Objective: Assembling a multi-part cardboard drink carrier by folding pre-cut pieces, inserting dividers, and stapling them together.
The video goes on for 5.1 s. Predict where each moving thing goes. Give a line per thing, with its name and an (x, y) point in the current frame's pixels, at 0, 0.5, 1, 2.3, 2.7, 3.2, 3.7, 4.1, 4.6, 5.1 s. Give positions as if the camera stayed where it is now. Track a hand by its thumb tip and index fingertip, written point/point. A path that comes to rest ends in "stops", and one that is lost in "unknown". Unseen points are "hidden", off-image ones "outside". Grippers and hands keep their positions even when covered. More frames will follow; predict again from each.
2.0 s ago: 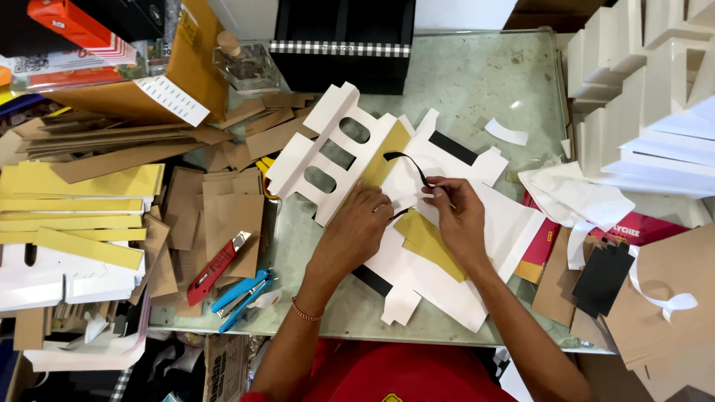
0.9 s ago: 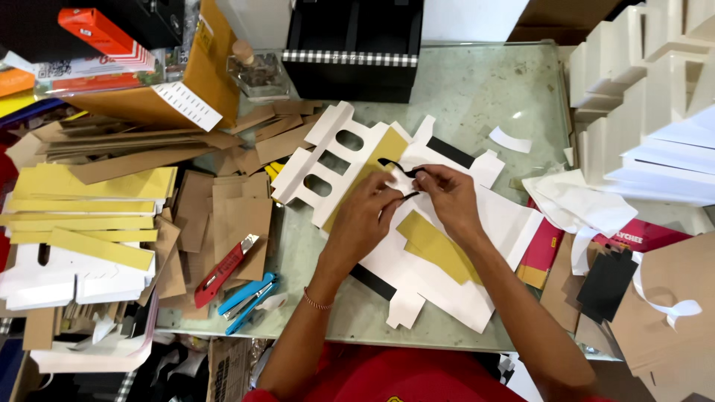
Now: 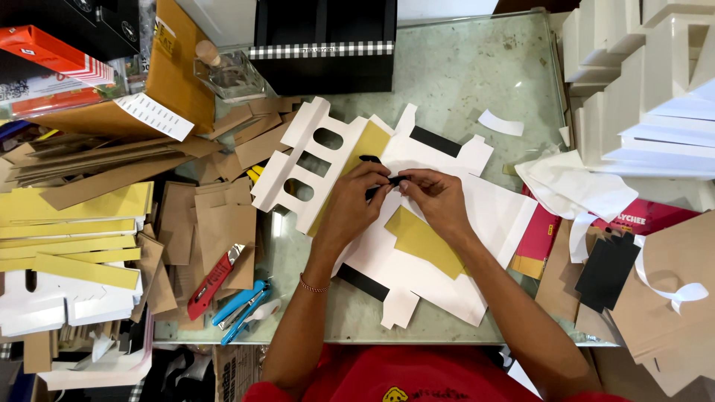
white die-cut cardboard carrier blank: (398, 214) (398, 214) (398, 214) (398, 214) (398, 214) (398, 214) (398, 214) (398, 214) (390, 223) (394, 232)
black ribbon: (392, 181) (388, 181) (389, 182) (382, 184) (383, 185) (385, 184) (386, 185) (385, 188) (384, 188) (393, 204)
yellow cardboard insert: (426, 241) (426, 241) (426, 241) (426, 241) (426, 241) (426, 241) (426, 241) (418, 242) (428, 211) (427, 210)
left hand: (388, 185)/(388, 185) (384, 187)/(384, 171) (383, 186)/(382, 184) (376, 188)/(377, 183) (375, 186)/(377, 183) (378, 186)/(379, 185) (375, 186)/(379, 186) (373, 190)/(375, 191) (369, 190)/(375, 189) (378, 202)/(383, 209)
right hand: (401, 185)/(399, 173) (403, 185)/(402, 174) (403, 183)/(402, 174) (392, 189)/(394, 180) (390, 187)/(393, 180) (390, 188)/(393, 180) (393, 197)/(393, 176) (429, 268)/(438, 238) (447, 220)/(440, 211) (442, 221)/(433, 211)

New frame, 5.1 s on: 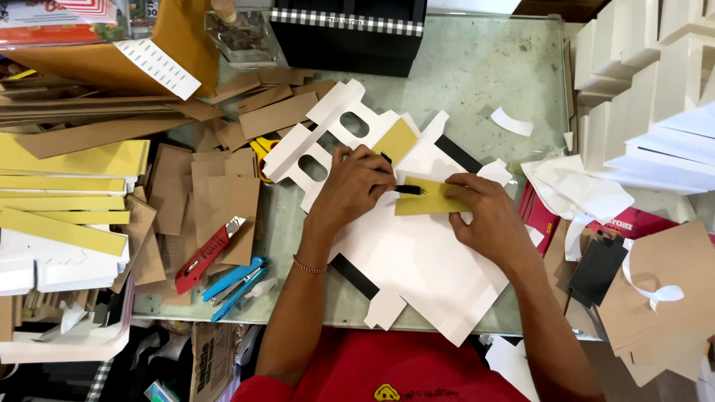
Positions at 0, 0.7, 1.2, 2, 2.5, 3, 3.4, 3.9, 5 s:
black ribbon: (404, 189) (406, 194) (401, 190) (396, 189) (397, 191) (393, 182) (390, 196) stops
yellow cardboard insert: (441, 197) (433, 202) (432, 201) (428, 199) (428, 200) (427, 183) (423, 198) stops
left hand: (390, 186)/(394, 192) (394, 188)/(395, 195) (395, 188)/(395, 196) (392, 189)/(393, 188) (393, 188)/(393, 190) (388, 185)/(385, 186) (384, 198)/(383, 197) stops
right hand: (453, 210)/(444, 199) (442, 214)/(432, 206) (431, 205)/(432, 194) (419, 199)/(419, 193) (419, 199)/(419, 193) (418, 185)/(413, 181) (417, 201)/(412, 195) (412, 206)/(410, 199) (412, 205)/(408, 198)

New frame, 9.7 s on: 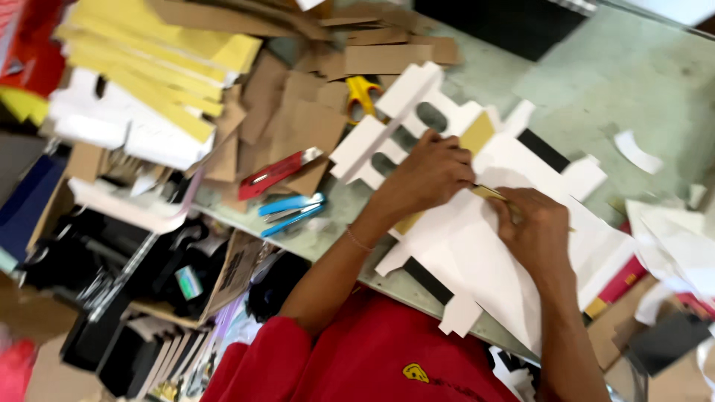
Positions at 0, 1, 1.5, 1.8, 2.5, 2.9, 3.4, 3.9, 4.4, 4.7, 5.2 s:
white die-cut cardboard carrier blank: (480, 207) (480, 207) (480, 207) (488, 211) (511, 204) (508, 206) (509, 207) (503, 210) (511, 212) stops
black ribbon: (475, 186) (462, 183) (461, 193) (467, 181) (466, 176) (461, 178) (462, 183) (456, 195) (463, 198) stops
yellow cardboard insert: (505, 201) (505, 200) (517, 225) (519, 234) (539, 253) (535, 259) (537, 274) (535, 286) (540, 290) stops
blue stapler: (292, 211) (294, 218) (334, 246) (448, 201) (479, 229) (469, 236) (467, 247) (456, 270) (465, 267) (459, 275) (460, 278)
left hand: (471, 185)/(466, 184) (288, 236)/(284, 206) (357, 265)/(350, 217) (457, 177)/(460, 185) (490, 280)/(494, 215) (480, 287)/(484, 221) (477, 312)/(491, 230) (468, 333)/(481, 252) (477, 336)/(488, 250) (475, 340)/(484, 257) (478, 341)/(483, 259)
right hand: (493, 199)/(496, 195) (499, 197)/(499, 192) (499, 209)/(488, 213) (495, 218)/(485, 217) (497, 241)/(481, 228) (482, 246)/(476, 232) (479, 258)/(474, 241) (470, 275)/(469, 253) (473, 280)/(471, 257) stops

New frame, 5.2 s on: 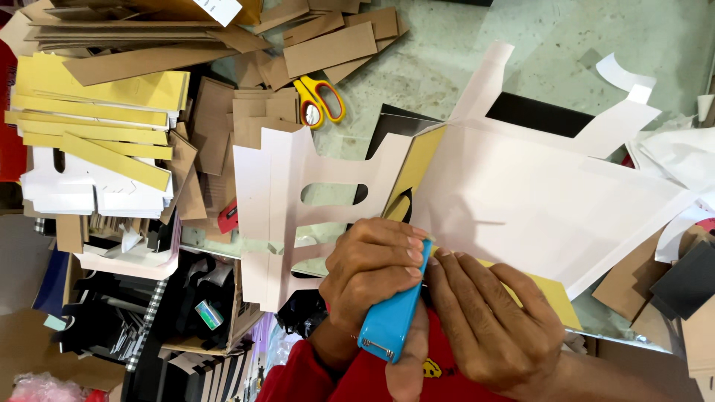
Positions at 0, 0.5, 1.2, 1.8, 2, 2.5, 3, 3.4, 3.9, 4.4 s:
white die-cut cardboard carrier blank: (467, 203) (466, 202) (468, 206) (469, 210) (468, 208) (464, 199) (469, 190) (482, 196) (474, 203) (464, 205)
black ribbon: (408, 202) (406, 201) (410, 205) (409, 211) (409, 208) (410, 206) (417, 210) (435, 202) (422, 205) (412, 208)
yellow cardboard insert: (507, 286) (508, 284) (507, 293) (512, 301) (506, 300) (506, 275) (509, 262) (517, 262) (513, 274) (503, 277)
blue stapler: (394, 306) (396, 303) (394, 310) (404, 322) (402, 324) (371, 313) (363, 261) (376, 282) (386, 302) (384, 303)
left hand: (399, 390)/(421, 276) (400, 399)/(420, 275) (399, 345)/(419, 276) (417, 325)/(431, 283) (423, 303)/(428, 288) (372, 311)/(387, 293) (346, 263)/(347, 216) (326, 345)/(371, 259) (340, 384)/(395, 277) (348, 371)/(400, 279)
right hand: (433, 290)/(432, 259) (434, 287)/(434, 259) (438, 295)/(434, 267) (437, 303)/(435, 276) (433, 303)/(433, 279) (457, 269)/(446, 251) (471, 251)/(455, 239) (469, 248)/(479, 250) (448, 260)/(464, 274) (444, 263)/(456, 281)

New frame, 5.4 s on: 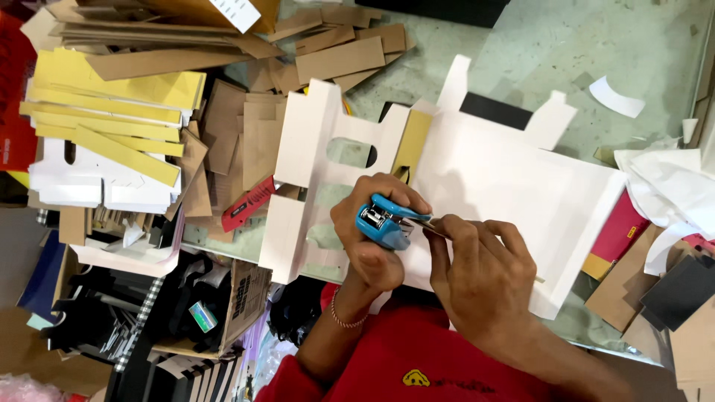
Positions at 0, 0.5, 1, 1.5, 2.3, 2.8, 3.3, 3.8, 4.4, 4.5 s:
yellow cardboard insert: (475, 248) (473, 248) (470, 251) (465, 237) (465, 234) (468, 229) (462, 233) (456, 214) (462, 225) (461, 228)
blue stapler: (390, 221) (390, 221) (388, 218) (394, 205) (392, 195) (404, 192) (399, 192) (387, 184) (384, 209) (384, 215)
left hand: (363, 253)/(407, 200) (367, 250)/(406, 203) (357, 240)/(403, 205) (369, 234)/(411, 197) (352, 209)/(405, 189) (382, 195)/(417, 181) (359, 195)/(409, 187) (343, 179)/(397, 169) (335, 247)/(391, 195) (339, 251)/(395, 197)
right hand: (433, 226)/(446, 225) (431, 230)/(445, 228) (429, 227)/(434, 228) (435, 219)/(442, 218) (429, 216)/(431, 215) (437, 213)/(447, 208) (429, 216)/(434, 216) (455, 218)/(456, 213) (451, 220)/(446, 224) (451, 221)/(447, 224)

